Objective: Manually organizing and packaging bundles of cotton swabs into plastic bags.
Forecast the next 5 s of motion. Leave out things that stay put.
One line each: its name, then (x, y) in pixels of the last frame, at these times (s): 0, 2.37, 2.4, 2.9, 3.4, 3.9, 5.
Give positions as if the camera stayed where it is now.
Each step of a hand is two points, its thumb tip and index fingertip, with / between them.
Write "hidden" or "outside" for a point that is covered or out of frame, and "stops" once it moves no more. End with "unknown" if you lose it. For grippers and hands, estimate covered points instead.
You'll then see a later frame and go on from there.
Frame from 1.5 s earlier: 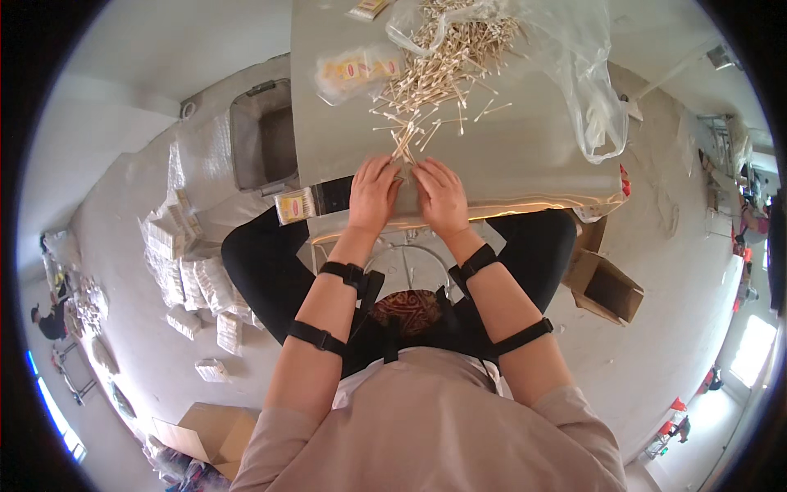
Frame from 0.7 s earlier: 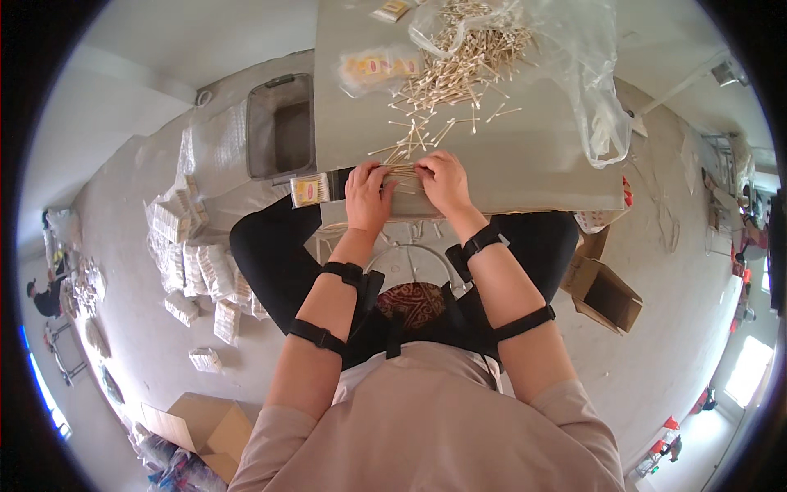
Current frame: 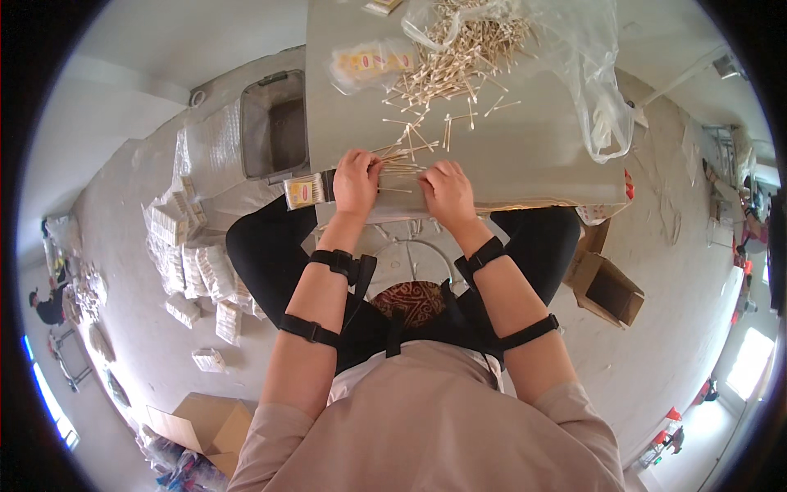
right hand: (422, 186)/(425, 180) (451, 139)/(453, 133) (447, 141)/(449, 135) (415, 157)/(415, 150) (419, 162)/(420, 158) (432, 166)/(432, 161) (419, 176)/(420, 173)

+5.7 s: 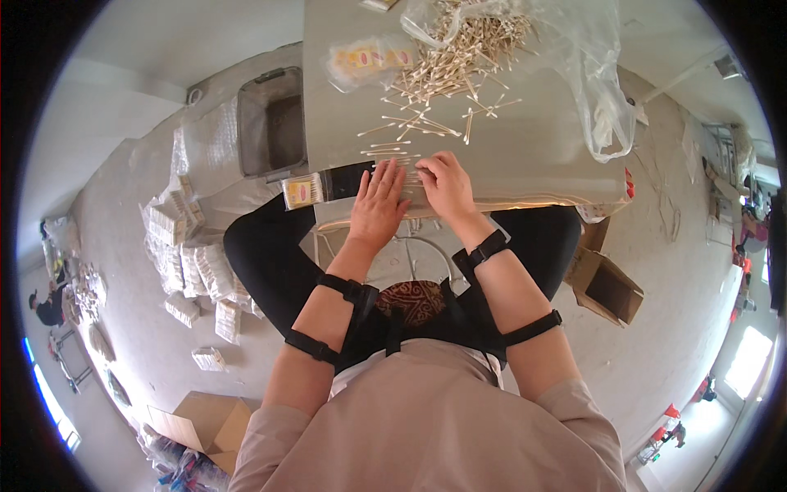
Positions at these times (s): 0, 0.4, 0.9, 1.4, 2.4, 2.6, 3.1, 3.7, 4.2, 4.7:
left hand: (405, 201)/(401, 168) (407, 208)/(402, 173) (396, 196)/(381, 161) (388, 176)/(375, 145) (385, 183)/(378, 155) (386, 185)/(381, 161) (387, 194)/(376, 162) (387, 184)/(366, 150) unknown
right hand: (423, 172)/(423, 168) (423, 168)/(423, 166) (417, 196)/(433, 153) (398, 183)/(413, 144) (409, 195)/(417, 158) (408, 197)/(409, 164) (408, 195)/(419, 153) (404, 188)/(424, 145) (391, 188)/(401, 148) (416, 179)/(414, 155)

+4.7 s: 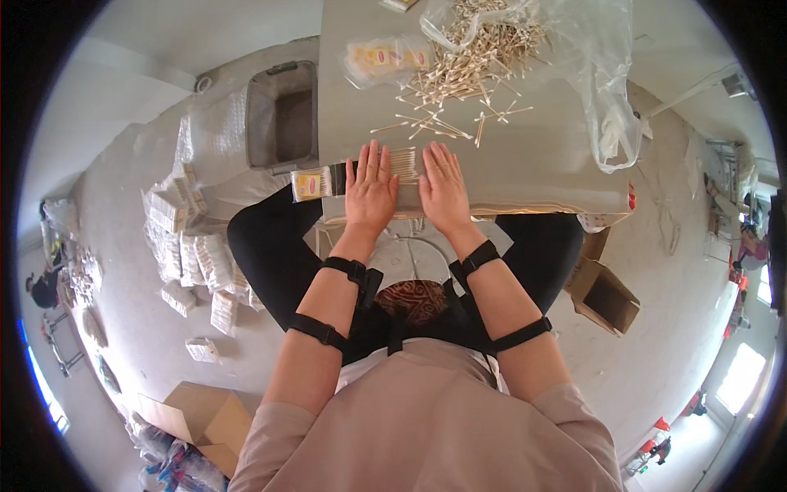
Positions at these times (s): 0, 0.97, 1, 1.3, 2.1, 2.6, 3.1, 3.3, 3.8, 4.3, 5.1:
right hand: (425, 179)/(424, 155) (433, 184)/(422, 175) (432, 183)/(421, 174) (429, 182)/(419, 172) (427, 179)/(420, 163) (425, 178)/(419, 158) (418, 160)/(411, 143) (419, 166)/(420, 138) (403, 180)/(407, 147) stops

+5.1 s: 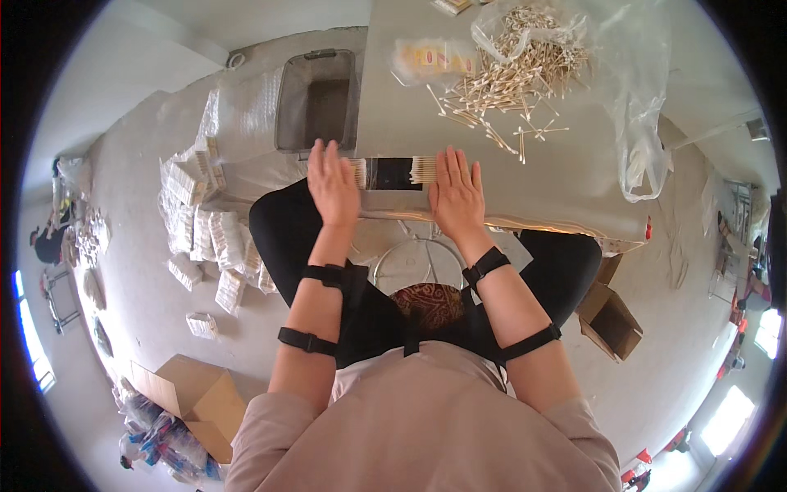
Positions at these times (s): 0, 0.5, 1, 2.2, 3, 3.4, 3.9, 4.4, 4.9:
bunch of wooden cotton swabs: (429, 170) (406, 173) (390, 173) (379, 174) (384, 175) (373, 176) (370, 176) hidden hidden
left hand: (350, 160)/(339, 142) (331, 156)/(344, 167) (329, 158)/(345, 168) (322, 157)/(341, 163) (321, 152)/(348, 148) (323, 152)/(351, 149) (322, 152)/(353, 150) (344, 177)/(349, 146) (353, 176)/(359, 145)
right hand: (434, 184)/(442, 154) (412, 187)/(418, 156) (397, 188)/(402, 156) (383, 190)/(388, 158) (381, 197)/(401, 155) (361, 198)/(380, 155) (364, 206)/(383, 164) (373, 205)/(388, 164) (359, 207)/(377, 164)

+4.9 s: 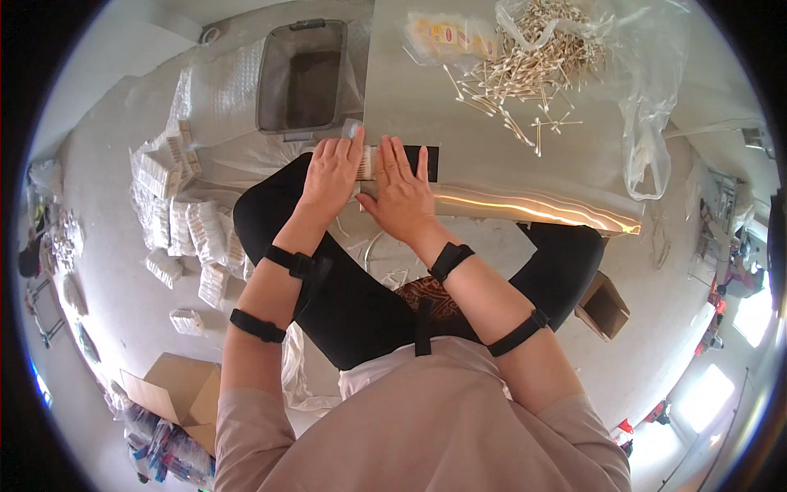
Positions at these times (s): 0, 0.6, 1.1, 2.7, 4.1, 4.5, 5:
small plastic swab bag with yellow label: (358, 162) (306, 168) (471, 258) (482, 270) (454, 192) stops
left hand: (351, 162)/(359, 127) (314, 192)/(319, 160) (476, 294)/(509, 257) (501, 279)/(514, 255) (450, 176)/(454, 169) (449, 179)/(450, 170) (445, 182)/(449, 176)
right hand: (359, 197)/(379, 149) (334, 189)/(334, 141) (491, 241)/(483, 226) (499, 251)/(506, 246) (463, 179)/(470, 178) (460, 180)/(469, 181) (470, 183)/(473, 181)

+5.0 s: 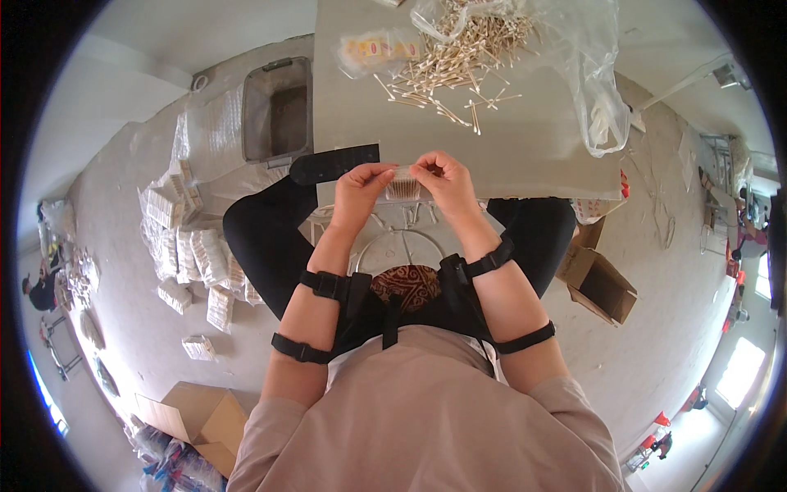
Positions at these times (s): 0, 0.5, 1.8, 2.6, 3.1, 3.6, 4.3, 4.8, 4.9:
small plastic swab bag with yellow label: (403, 184) (402, 187) (420, 202) (437, 199) (430, 175) (433, 197) (424, 162) (436, 177) (451, 182)
left hand: (390, 174)/(394, 168) (392, 174)/(394, 170) (410, 195)/(409, 193) (418, 177)/(415, 176) (441, 204)/(435, 176) (422, 199)/(417, 186) (383, 184)/(384, 180) (440, 184)/(446, 135) (454, 184)/(457, 132)
right hand: (412, 170)/(416, 168) (416, 176)/(420, 176) (430, 199)/(437, 196) (468, 175)/(471, 177) (472, 155)/(470, 157) (428, 180)/(445, 181) (419, 143)/(431, 146) (498, 158)/(476, 173) (518, 167)/(491, 181)

